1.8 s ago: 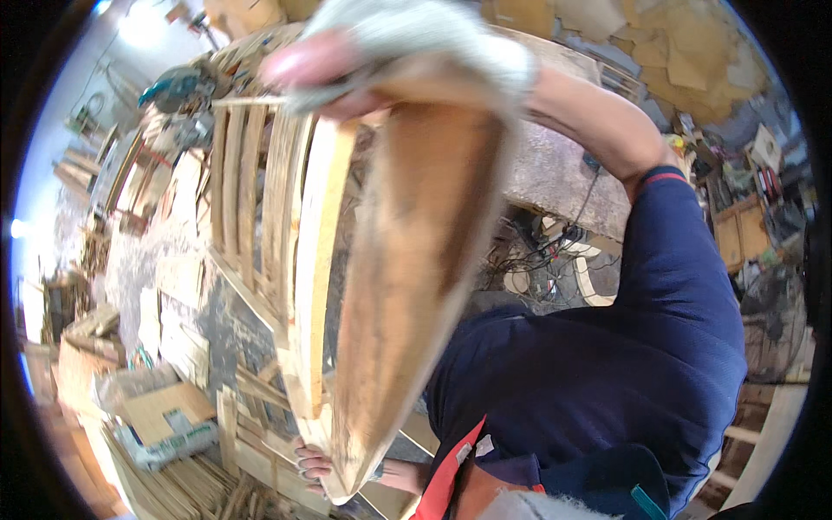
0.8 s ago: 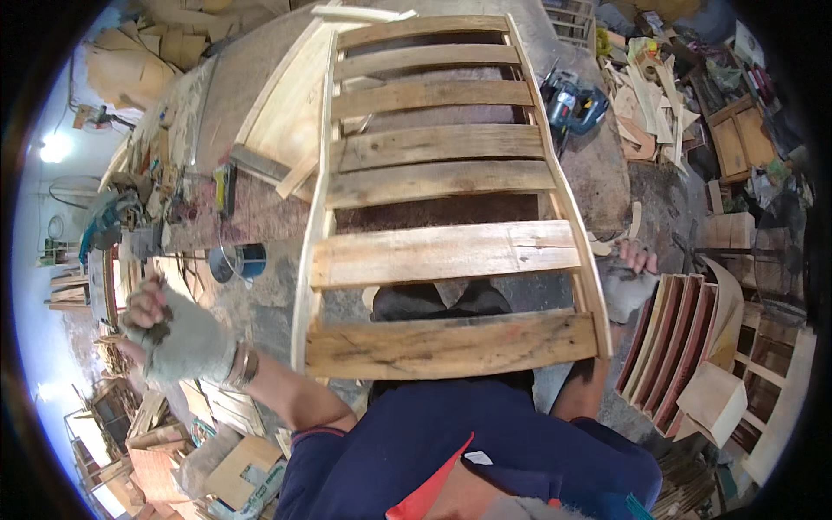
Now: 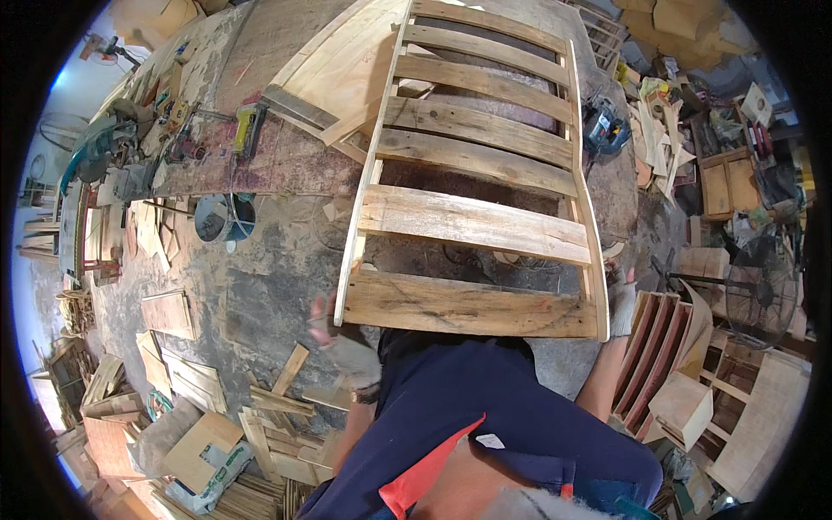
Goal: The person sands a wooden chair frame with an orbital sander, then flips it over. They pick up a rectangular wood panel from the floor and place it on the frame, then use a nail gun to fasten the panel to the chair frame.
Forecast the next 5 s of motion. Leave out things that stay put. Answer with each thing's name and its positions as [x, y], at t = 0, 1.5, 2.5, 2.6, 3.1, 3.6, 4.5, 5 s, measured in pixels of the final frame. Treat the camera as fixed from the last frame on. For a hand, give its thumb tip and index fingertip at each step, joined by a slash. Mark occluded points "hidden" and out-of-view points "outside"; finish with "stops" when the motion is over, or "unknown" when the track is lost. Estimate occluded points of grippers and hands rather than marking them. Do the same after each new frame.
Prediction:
slatted wooden chair frame: [474, 169] [466, 117] stops
left hand: [305, 327]/[315, 298] [270, 125]/[282, 116] [400, 365]/[399, 366] [401, 365]/[403, 366] [360, 371]/[363, 367] [351, 368]/[355, 368] [232, 262]/[235, 261] [227, 237]/[227, 235]
right hand: [631, 267]/[606, 260] [514, 240]/[519, 232] [484, 393]/[457, 384] [468, 379]/[447, 368] [367, 406]/[352, 386] [294, 389]/[285, 369] [251, 266]/[264, 258] [225, 303]/[240, 310]

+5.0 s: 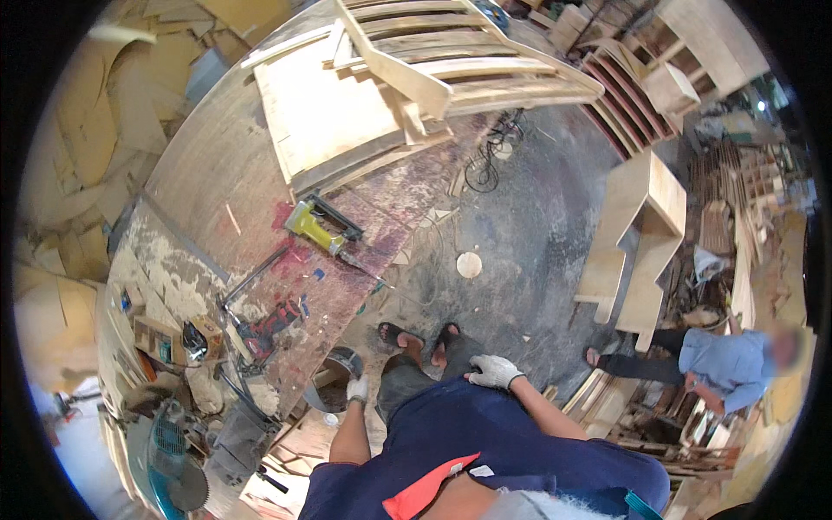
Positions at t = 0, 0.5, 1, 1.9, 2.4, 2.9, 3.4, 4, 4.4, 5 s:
left hand: [365, 373]/[360, 375] [407, 402]/[386, 381] [389, 382]/[373, 376] [389, 307]/[382, 299] [315, 259]/[298, 260] [304, 268]/[290, 266] [345, 225]/[332, 219] [303, 266]/[298, 267] [300, 254]/[294, 254] [338, 230]/[332, 230]
right hand: [465, 375]/[473, 367] [436, 404]/[440, 400] [421, 376]/[422, 379] [461, 301]/[463, 292] [459, 317]/[458, 304] [464, 301]/[464, 291] stops

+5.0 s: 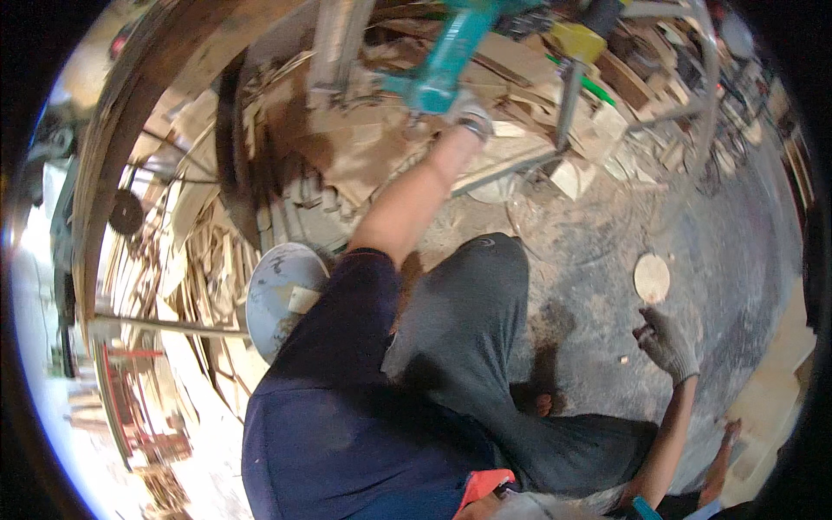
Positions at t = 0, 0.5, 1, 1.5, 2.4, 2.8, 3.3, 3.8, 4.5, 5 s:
bunch of small plywood offcuts: hidden hidden [435, 135] [428, 178] [553, 226] [559, 248] [565, 254] [558, 256] [561, 258] [606, 306]
bunch of long plywood sheets: [358, 143] [358, 143] [358, 143] [358, 143] [358, 143] [358, 143] [358, 143] [411, 99] [385, 140] [369, 227]
left hand: [485, 80]/[476, 85] [486, 106]/[485, 114] [443, 93]/[447, 95] [390, 206]/[394, 203] [480, 243]/[467, 236] [484, 254]/[472, 245] [456, 139]/[443, 137] [398, 75]/[392, 81] [366, 191]/[376, 191] [311, 236]/[325, 238]
right hand: [641, 338]/[644, 314] [648, 337]/[653, 317] [636, 337]/[645, 315] [606, 240]/[609, 225] [589, 284]/[588, 279] [590, 310]/[587, 297] [572, 288]/[564, 286] [566, 287]/[555, 287] [570, 286]/[557, 283] [598, 342]/[601, 341]

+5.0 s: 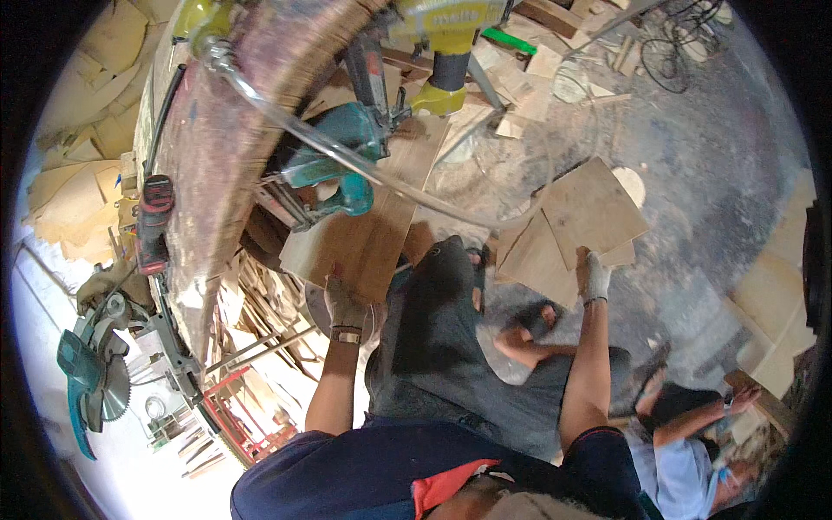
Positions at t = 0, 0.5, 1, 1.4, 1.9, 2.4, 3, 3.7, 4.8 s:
bunch of small plywood offcuts: [572, 234] [734, 306] outside [156, 92] [127, 203] stops
bunch of long plywood sheets: [370, 221] [350, 310] [328, 417] [357, 410] [329, 478] hidden [206, 118] [152, 72] [152, 72]
left hand: [333, 266]/[342, 256] [309, 363]/[307, 358] [319, 470]/[331, 465] [347, 471]/[368, 472] [339, 502]/[364, 506] unknown
right hand: [582, 256]/[587, 253] [712, 348]/[727, 340] unknown

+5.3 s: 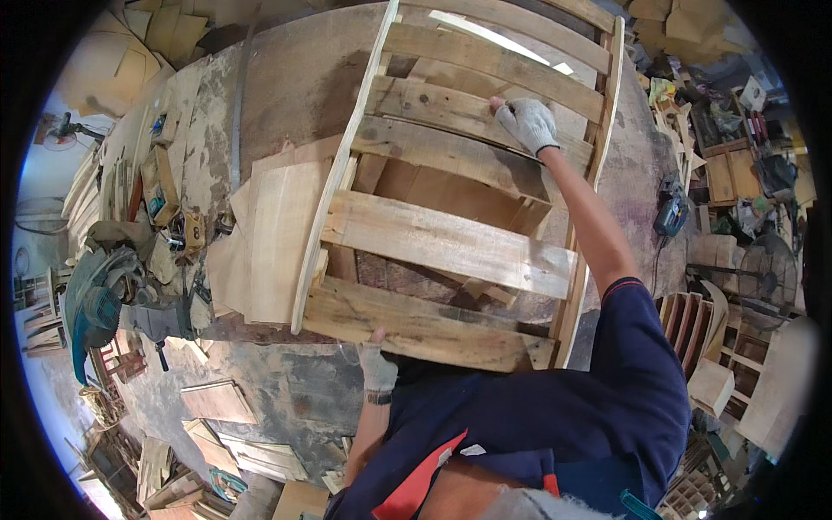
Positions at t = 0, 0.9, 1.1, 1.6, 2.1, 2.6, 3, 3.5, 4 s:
slatted wooden chair frame: [462, 175] [427, 190] [424, 204] [445, 209] [433, 227] [433, 213] [483, 208] [452, 200] [452, 200]
rectangular plywood panel: [283, 242] [283, 242] [283, 242] [288, 223] [288, 220] [215, 235] [373, 225] stops
left hand: [382, 335]/[376, 322] [340, 347]/[343, 349] [263, 315]/[252, 314] [277, 286]/[255, 280] [270, 273]/[257, 269] [193, 287]/[187, 287] [301, 274]/[293, 253] [312, 286]/[298, 265] [347, 310]/[339, 277]
right hand: [491, 104]/[510, 120] [470, 228]/[475, 200] [453, 280]/[458, 245] [419, 305]/[435, 275] [414, 331]/[424, 283] [416, 331]/[427, 290] [428, 304]/[433, 286] [420, 280]/[425, 278] [418, 270]/[423, 281]

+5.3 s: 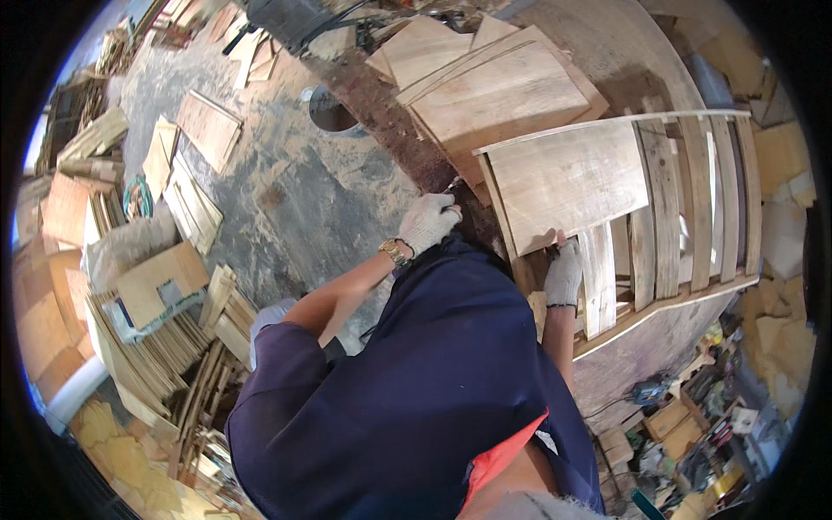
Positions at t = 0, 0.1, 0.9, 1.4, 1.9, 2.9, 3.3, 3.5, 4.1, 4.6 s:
rectangular plywood panel: [569, 182] [570, 184] [571, 185] [573, 179] [573, 179] [559, 181] [559, 177] [563, 177] [560, 177] [555, 168]
yellow pneumatic nail gun: hidden hidden [448, 178] [383, 199] [578, 278] [626, 343] [657, 358] [679, 384] [580, 310] [594, 311]
left hand: [456, 210]/[447, 218] [437, 207]/[429, 210] [453, 182]/[449, 174] [372, 246]/[359, 231] [500, 279]/[537, 262] [506, 255]/[531, 211] [508, 250]/[533, 208] [507, 248]/[532, 206] [504, 249]/[528, 206] [469, 211]/[522, 204]
right hand: [560, 233]/[552, 236] [565, 236]/[556, 242] [567, 246]/[560, 251] [550, 264]/[548, 261] [562, 285]/[570, 267] [637, 346]/[629, 344] [666, 348]/[670, 351] [685, 369]/[684, 365] [571, 305]/[577, 311] [583, 310]/[583, 315]

